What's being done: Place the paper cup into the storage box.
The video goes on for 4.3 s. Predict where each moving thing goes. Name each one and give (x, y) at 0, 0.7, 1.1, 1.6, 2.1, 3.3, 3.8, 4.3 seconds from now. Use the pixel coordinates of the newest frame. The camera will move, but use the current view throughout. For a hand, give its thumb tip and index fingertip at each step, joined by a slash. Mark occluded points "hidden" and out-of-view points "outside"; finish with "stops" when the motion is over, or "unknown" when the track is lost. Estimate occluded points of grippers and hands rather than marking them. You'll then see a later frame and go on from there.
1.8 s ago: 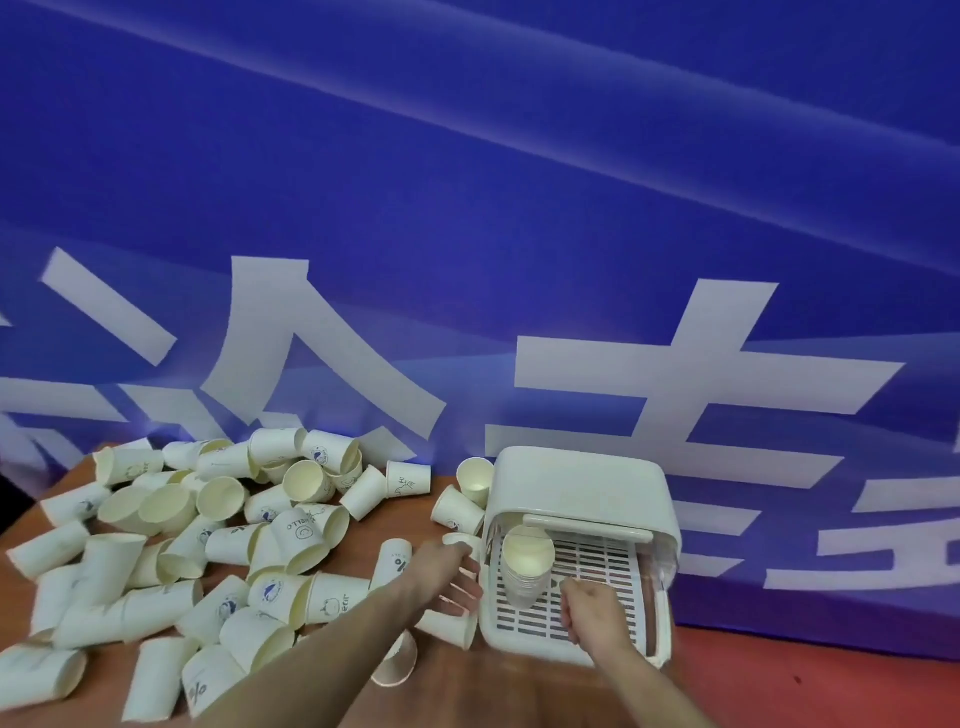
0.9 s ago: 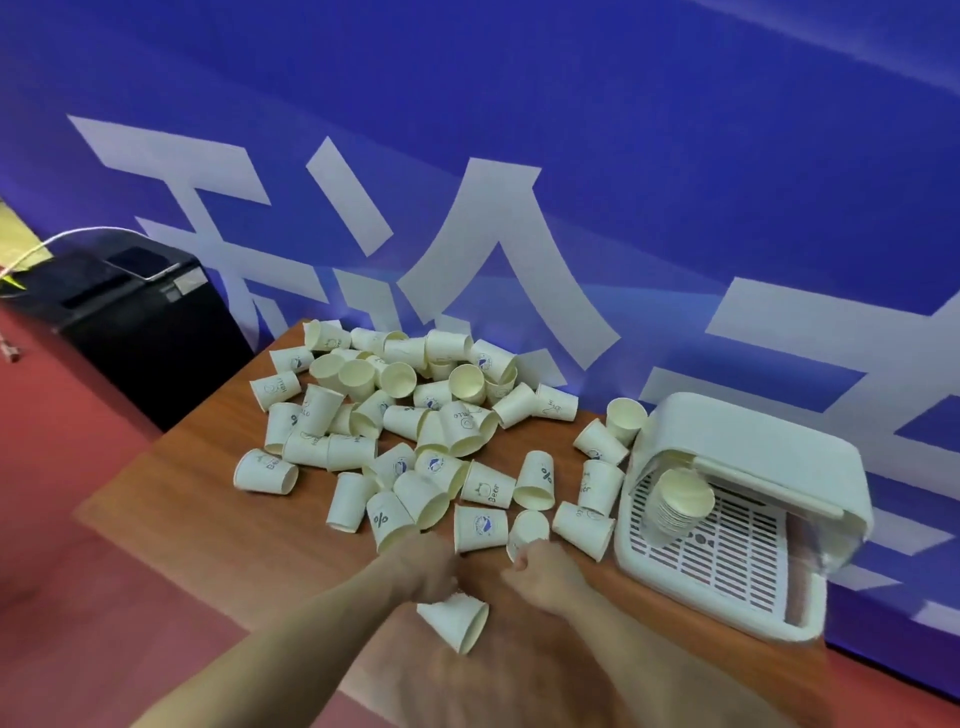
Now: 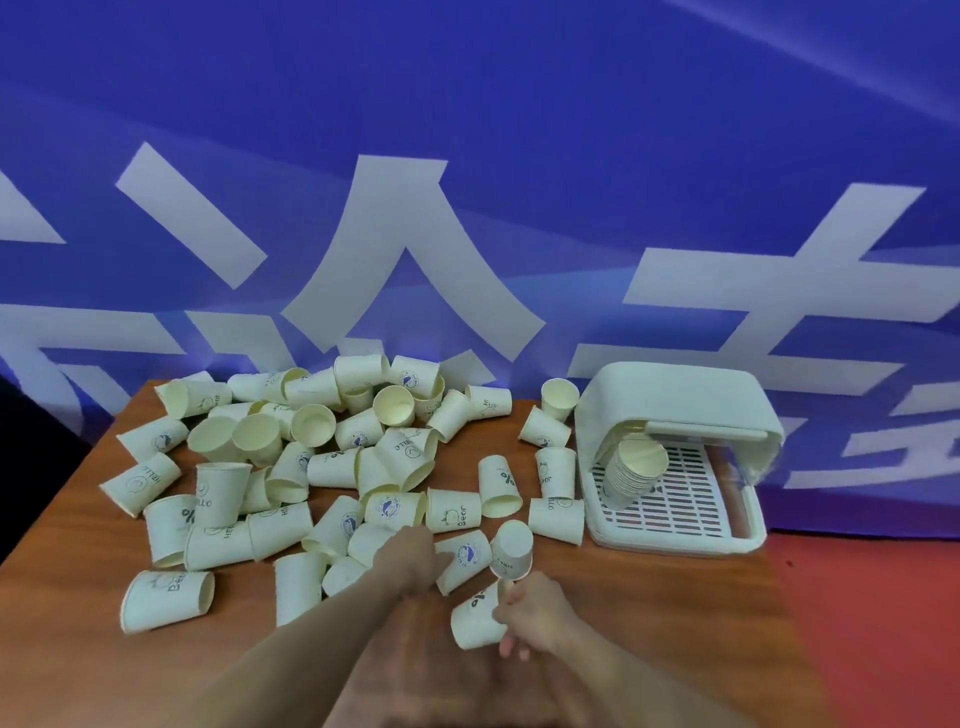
paper cup with percent sign: (478, 618) (554, 578) (655, 540) (785, 520) (774, 499) (748, 473) (684, 473) (684, 474)
paper cup with blue logo: (463, 560) (468, 525) (571, 476) (694, 476) (672, 481) (668, 478) hidden hidden
left hand: (451, 552)/(428, 561) (464, 511)/(452, 515) (596, 493)/(572, 492) (735, 504)/(714, 502) (703, 501)/(685, 502) (700, 505)/(672, 505) (640, 508)/(618, 511) (612, 498)/(588, 498)
right hand: (506, 621)/(507, 628) (568, 565)/(589, 581) (667, 529)/(689, 543) (788, 521)/(801, 536) (765, 510)/(791, 528) (753, 534)/(764, 531) (709, 502)/(686, 500) (684, 498)/(677, 487)

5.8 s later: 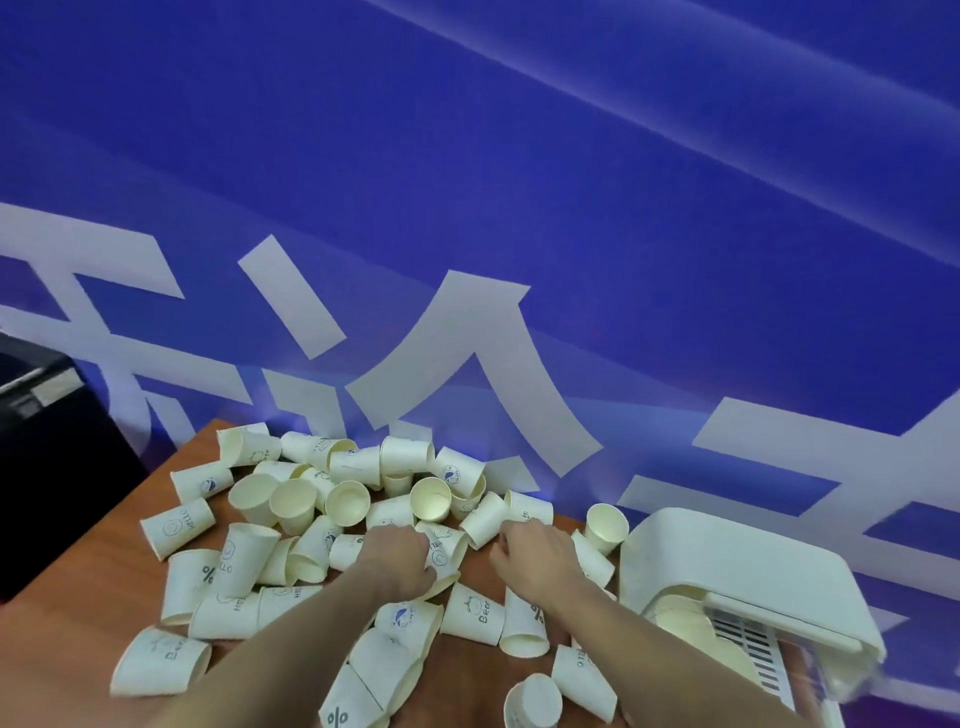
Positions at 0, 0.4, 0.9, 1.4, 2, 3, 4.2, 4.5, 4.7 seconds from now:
paper cup with bear drawing: (430, 500) (430, 500) (430, 500) (431, 500) (450, 501) (481, 508) (839, 715) (886, 721) (870, 716)
paper cup with hello smiley: (439, 552) (439, 552) (437, 546) (434, 543) (452, 558) (455, 582) (759, 693) (785, 685) (770, 678)
left hand: (431, 564)/(412, 555) (445, 589)/(407, 567) (441, 578)/(410, 565) (436, 558)/(406, 562) (438, 558)/(407, 568) (441, 559)/(420, 561) (714, 674)/(703, 685) (749, 657)/(733, 691) (751, 655)/(719, 671)
right hand: (500, 538)/(509, 550) (463, 512)/(472, 524) (443, 501)/(457, 514) (445, 505)/(455, 513) (463, 506)/(479, 512) (503, 502)/(509, 516) outside outside outside

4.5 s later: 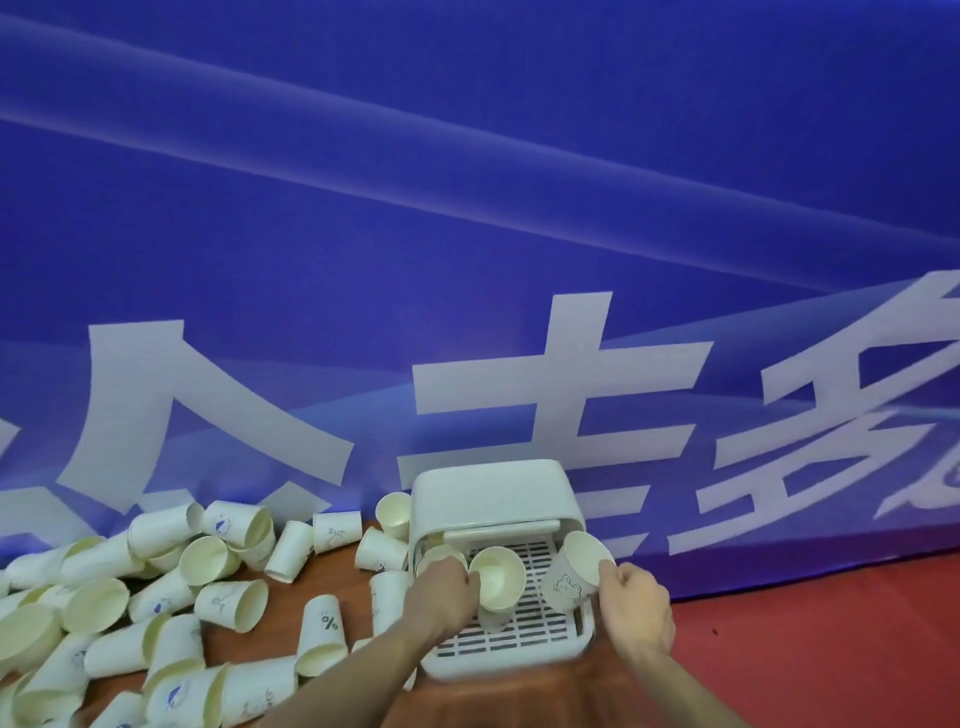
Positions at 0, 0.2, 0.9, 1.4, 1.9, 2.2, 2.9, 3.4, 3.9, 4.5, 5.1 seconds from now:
paper cup with bear drawing: (573, 570) (570, 572) (557, 569) (516, 575) (494, 581) (493, 586) (498, 581) (498, 581) (498, 581) hidden hidden
left hand: (472, 571)/(460, 604) (482, 568)/(468, 594) (495, 575)/(475, 595) (464, 590)/(446, 610) (427, 594)/(404, 615) (411, 597)/(390, 614) (345, 612)/(318, 642) (243, 642)/(217, 668) (175, 593)/(160, 602) (222, 558)/(209, 562) (206, 546)/(203, 554)
right hand: (612, 569)/(608, 600) (606, 569)/(605, 598) (582, 569)/(598, 591) (543, 571)/(552, 587) (519, 571)/(527, 587) (515, 567)/(524, 587) (437, 603)/(451, 621) (327, 613)/(345, 622) (255, 599)/(271, 604) (232, 537)/(252, 543) (240, 529)/(236, 540)

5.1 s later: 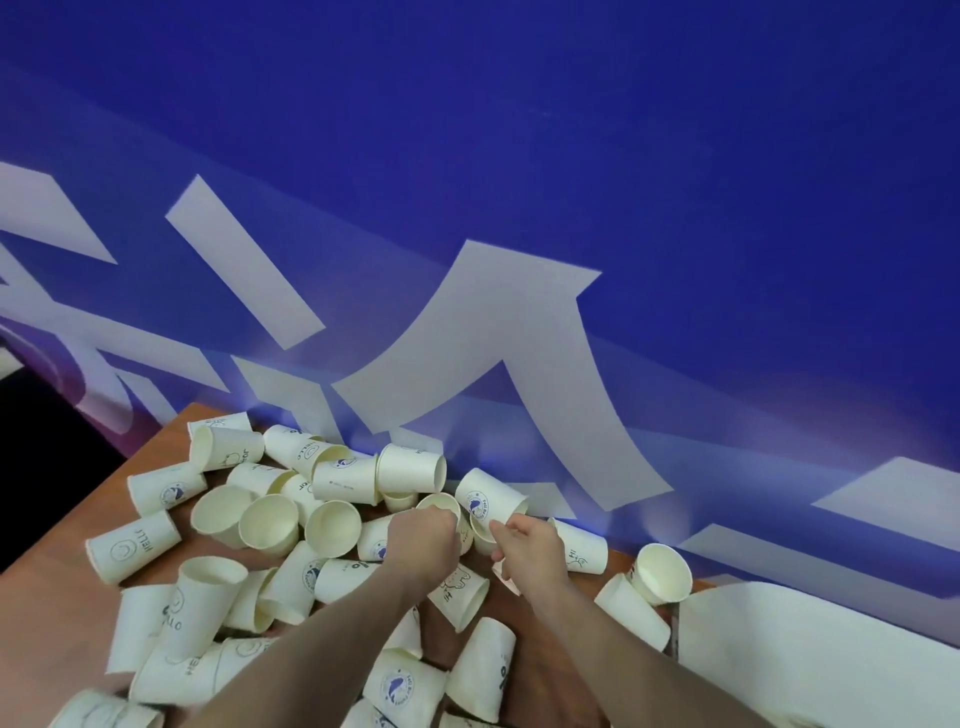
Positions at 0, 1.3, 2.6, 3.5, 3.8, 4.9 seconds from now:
paper cup with blue logo: (490, 501) outside outside outside outside outside
white paper cup: (441, 513) outside outside outside hidden hidden
left hand: (452, 524)/(443, 526) outside outside outside outside outside/(394, 703)
right hand: (495, 526)/(494, 545) outside outside outside outside outside

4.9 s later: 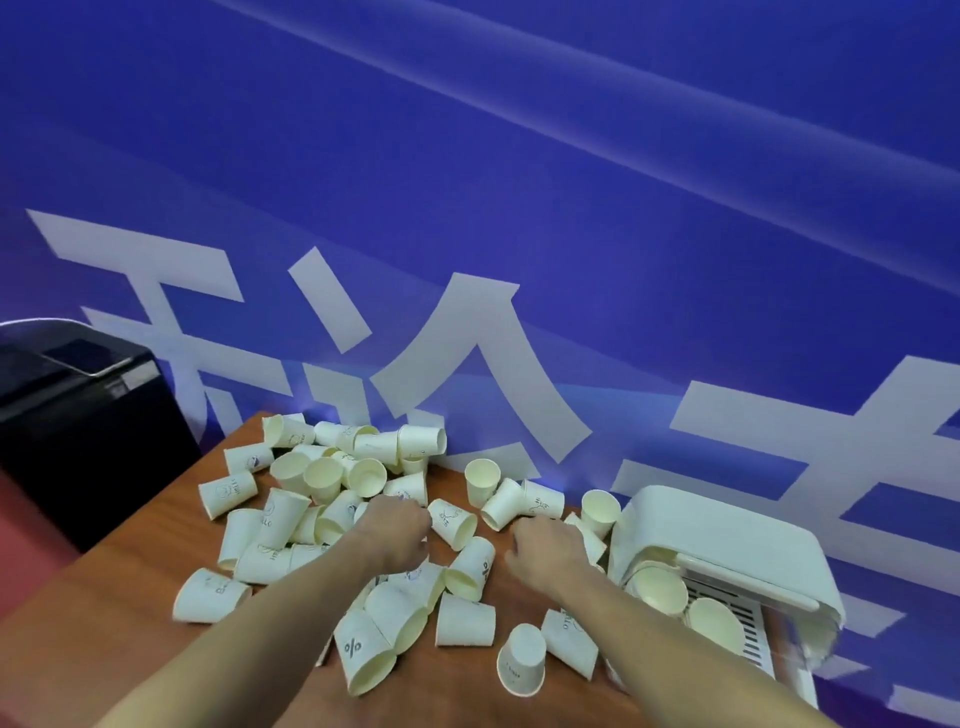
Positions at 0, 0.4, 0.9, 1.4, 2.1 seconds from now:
paper cup with percent sign: (363, 650) (363, 650) (359, 644) (359, 627) (408, 565)
white paper cup: (396, 615) (396, 615) (396, 615) (396, 603) (452, 538)
left hand: (424, 536)/(413, 530) (369, 588)/(353, 587) (360, 662)/(329, 646) (353, 645)/(323, 643) (395, 547)/(374, 549)
right hand: (513, 545)/(521, 545) (440, 583)/(449, 584) (390, 615)/(415, 631) (401, 606)/(403, 617) (464, 539)/(469, 550)

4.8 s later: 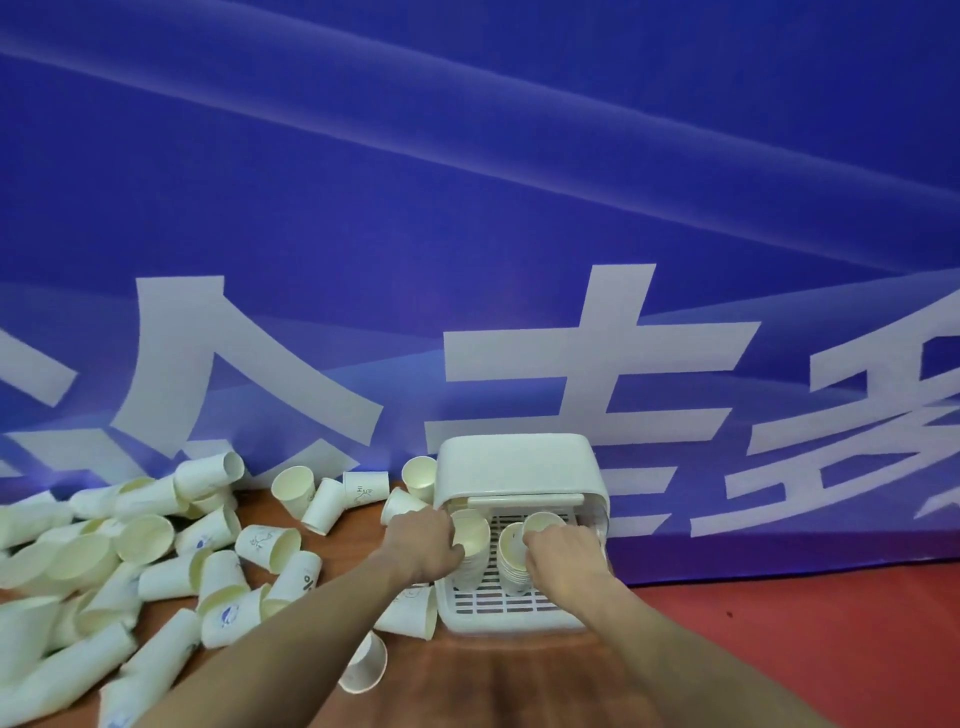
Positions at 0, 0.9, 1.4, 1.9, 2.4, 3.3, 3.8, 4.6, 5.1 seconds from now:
white paper cup: (543, 530) (523, 540) (512, 545) (512, 545) (512, 545) (512, 545) (512, 545) hidden hidden
paper cup with black print: (269, 546) (269, 546) (269, 546) (269, 546) (269, 546) (277, 541) (269, 539) (402, 544) (501, 546)
white paper cup: (294, 489) (294, 489) (294, 489) (294, 489) (294, 489) (298, 490) (306, 486) (448, 535) (567, 551)
left hand: (460, 543)/(444, 537) (398, 539)/(379, 544) (297, 560)/(285, 560) (175, 606)/(164, 606) (219, 554)/(213, 553) (258, 525)/(243, 537) (224, 535)/(221, 533) (369, 533)/(365, 539) (470, 534)/(457, 557)
right hand: (545, 552)/(540, 551) (494, 553)/(501, 549) (386, 553)/(407, 543) (273, 585)/(301, 576) (275, 521)/(290, 521) (311, 503)/(307, 503) (318, 507)/(316, 512) (434, 568)/(453, 577) (556, 569)/(580, 590)

